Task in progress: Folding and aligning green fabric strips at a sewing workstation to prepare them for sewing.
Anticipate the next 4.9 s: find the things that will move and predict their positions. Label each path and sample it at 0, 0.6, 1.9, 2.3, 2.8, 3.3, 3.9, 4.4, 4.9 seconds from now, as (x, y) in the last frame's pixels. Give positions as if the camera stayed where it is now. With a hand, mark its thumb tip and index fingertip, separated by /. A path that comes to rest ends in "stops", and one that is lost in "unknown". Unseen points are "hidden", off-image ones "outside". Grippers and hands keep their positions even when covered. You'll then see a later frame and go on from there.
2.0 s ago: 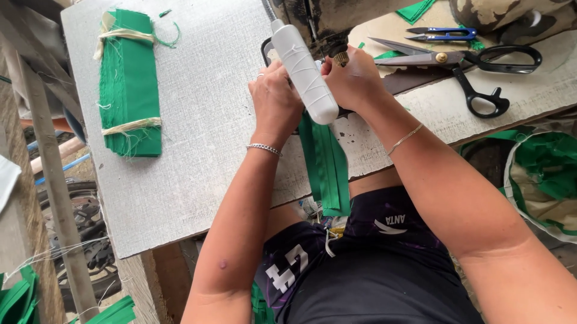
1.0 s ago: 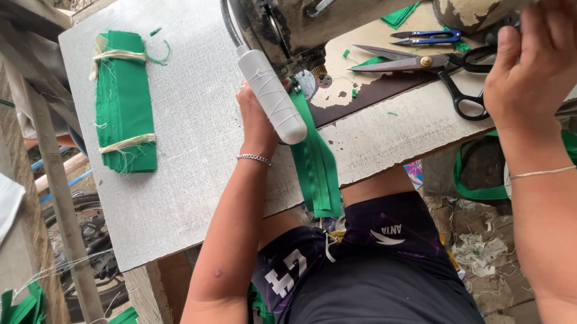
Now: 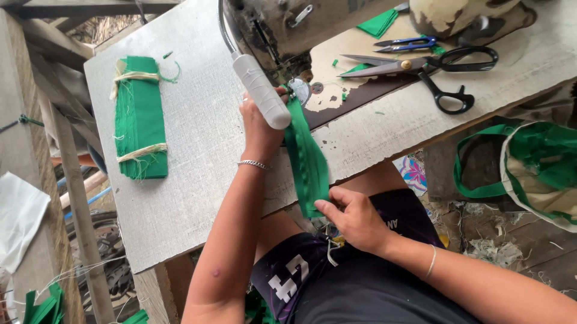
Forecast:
left hand: (284, 100)/(284, 90) (302, 167)/(302, 156) (304, 196)/(309, 187) (295, 199)/(305, 191) (317, 211)/(324, 205) (313, 208)/(319, 205) (325, 223)/(319, 205) (314, 177)/(306, 149) (318, 177)/(309, 148)
right hand: (319, 204)/(330, 216) (299, 195)/(298, 215) (314, 212)/(323, 226) (324, 201)/(327, 201) (323, 209)/(320, 212) (331, 213)/(332, 223) (331, 211)/(326, 210) (331, 214)/(330, 212) (336, 212)/(334, 208)

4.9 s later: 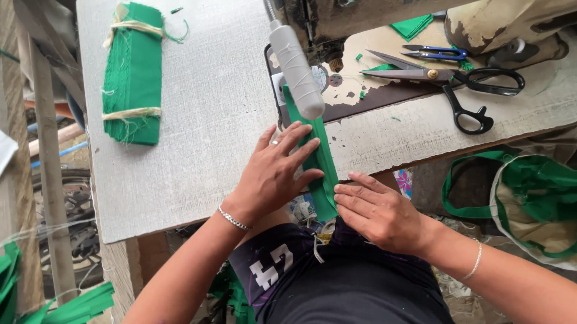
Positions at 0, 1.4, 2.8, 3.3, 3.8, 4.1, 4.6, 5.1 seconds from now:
green fabric strip with zipper: (317, 155) (294, 97) (266, 29) (267, 29) (213, 131) (184, 158) (179, 164) (183, 164)
blue thread snips: (436, 53) (436, 53) (436, 53) (436, 53) (436, 53) (425, 50) (296, 160) (281, 164)
left hand: (324, 174)/(320, 142) (277, 64)/(274, 57) (294, 82)/(298, 73) (301, 83)/(306, 73) (270, 174)/(263, 175) (238, 192)/(248, 174) (246, 192)/(250, 184) (247, 193)/(247, 186)
right hand: (340, 215)/(337, 209) (320, 104)/(313, 106) unknown

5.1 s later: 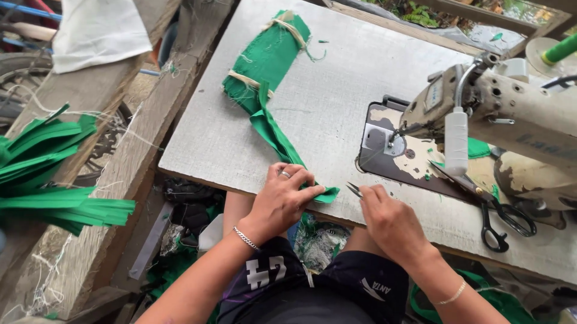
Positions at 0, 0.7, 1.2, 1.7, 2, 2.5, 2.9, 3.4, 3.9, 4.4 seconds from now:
green fabric strip with zipper: (281, 146) (282, 155) (295, 179) (296, 183) (297, 184) (304, 175) (296, 176) (351, 225) (385, 246) (356, 257)
blue thread snips: (357, 191) (296, 118) (310, 121) (309, 137) (298, 131) (385, 160) (466, 187) stops
left hand: (317, 197)/(321, 191) (297, 208)/(317, 207) (296, 152)/(293, 135) (297, 157)/(289, 138) (297, 156)/(289, 139) (296, 153)/(287, 139) (330, 214)/(335, 211) (371, 252)/(363, 248) (384, 247)/(392, 250) (350, 230)/(357, 244)
right hand: (367, 201)/(361, 194) (301, 127)/(303, 119) (303, 124)/(321, 120) (315, 144)/(317, 140) (309, 139)/(307, 141) (422, 180)/(436, 174) (366, 258)/(372, 213) (370, 241)/(370, 247) (372, 299)/(404, 220) (372, 240)/(364, 239)

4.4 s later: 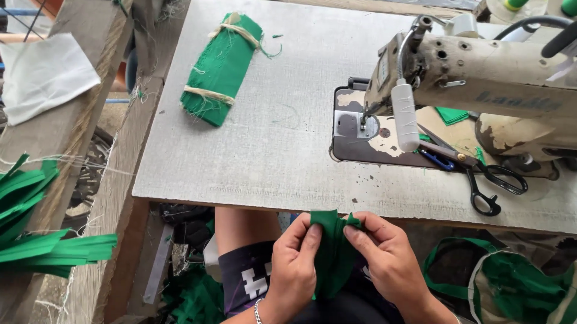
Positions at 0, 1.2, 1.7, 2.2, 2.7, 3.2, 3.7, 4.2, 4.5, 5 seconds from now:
green fabric strip with zipper: (332, 250) hidden hidden hidden (345, 233) (345, 231) (346, 229) (351, 247) (348, 230) (342, 222)
left hand: (318, 224)/(328, 238) outside outside (168, 229)/(173, 214) (339, 204)/(335, 207) (342, 208)/(347, 201) (342, 215)/(340, 218) (347, 216)/(349, 221) (343, 213)/(341, 215) (330, 210)/(322, 210)

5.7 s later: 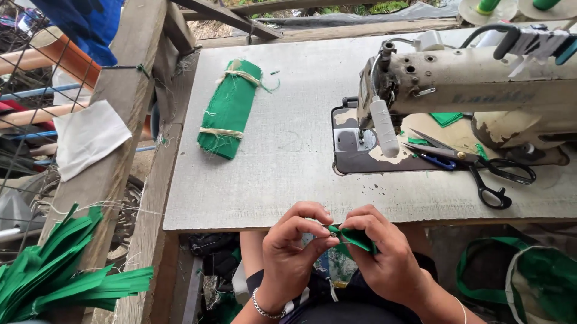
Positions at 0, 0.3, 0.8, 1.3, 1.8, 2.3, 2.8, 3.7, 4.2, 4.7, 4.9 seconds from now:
green fabric strip with zipper: (352, 240) (352, 248) (350, 244) (355, 244) (356, 242) (360, 242) (361, 243) (359, 249) (361, 250) (348, 230) (298, 192)
left hand: (335, 237)/(326, 236) (337, 235)/(330, 234) (339, 234)/(335, 234) (338, 236)/(332, 236) (340, 232)/(334, 232) (343, 234)/(340, 233) (348, 237)/(345, 233) (344, 234)/(346, 234) (345, 235)/(350, 234) (330, 221)/(330, 220) (295, 201)/(291, 200)
right hand: (345, 238)/(345, 231) (352, 237)/(340, 231) (352, 238)/(358, 229) (348, 240)/(357, 233) (350, 237)/(357, 231) (351, 237)/(359, 234) (356, 238)/(363, 235) (354, 232)/(355, 238) (354, 234)/(357, 240) (344, 219)/(330, 204) (301, 188)/(284, 177)

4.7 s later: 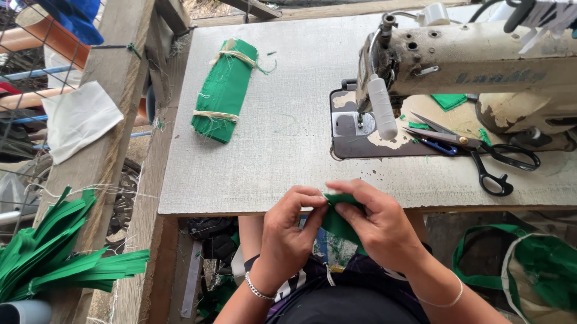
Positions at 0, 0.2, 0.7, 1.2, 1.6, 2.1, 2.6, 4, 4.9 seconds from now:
green fabric strip with zipper: (341, 216) (291, 176) (259, 144) (286, 165) (302, 152) (298, 156) (295, 158) (300, 161) (309, 161)
small metal zipper slider: hidden hidden hidden hidden (333, 191) (328, 198) (323, 210) (320, 209) (317, 214)
left hand: (322, 206)/(322, 205) (288, 186)/(284, 185) (265, 211)/(260, 206) (306, 208)/(302, 206) (324, 190)/(320, 187) (327, 197)/(319, 185) (317, 204)/(313, 191) (320, 206)/(310, 188) (316, 211)/(307, 201)
right hand: (338, 205)/(323, 189) (294, 172)/(277, 162) (263, 203)/(245, 204) (317, 213)/(317, 190) (340, 187)/(335, 169) (331, 193)/(326, 171) (327, 201)/(320, 181) (323, 203)/(322, 212) (322, 211)/(325, 217)

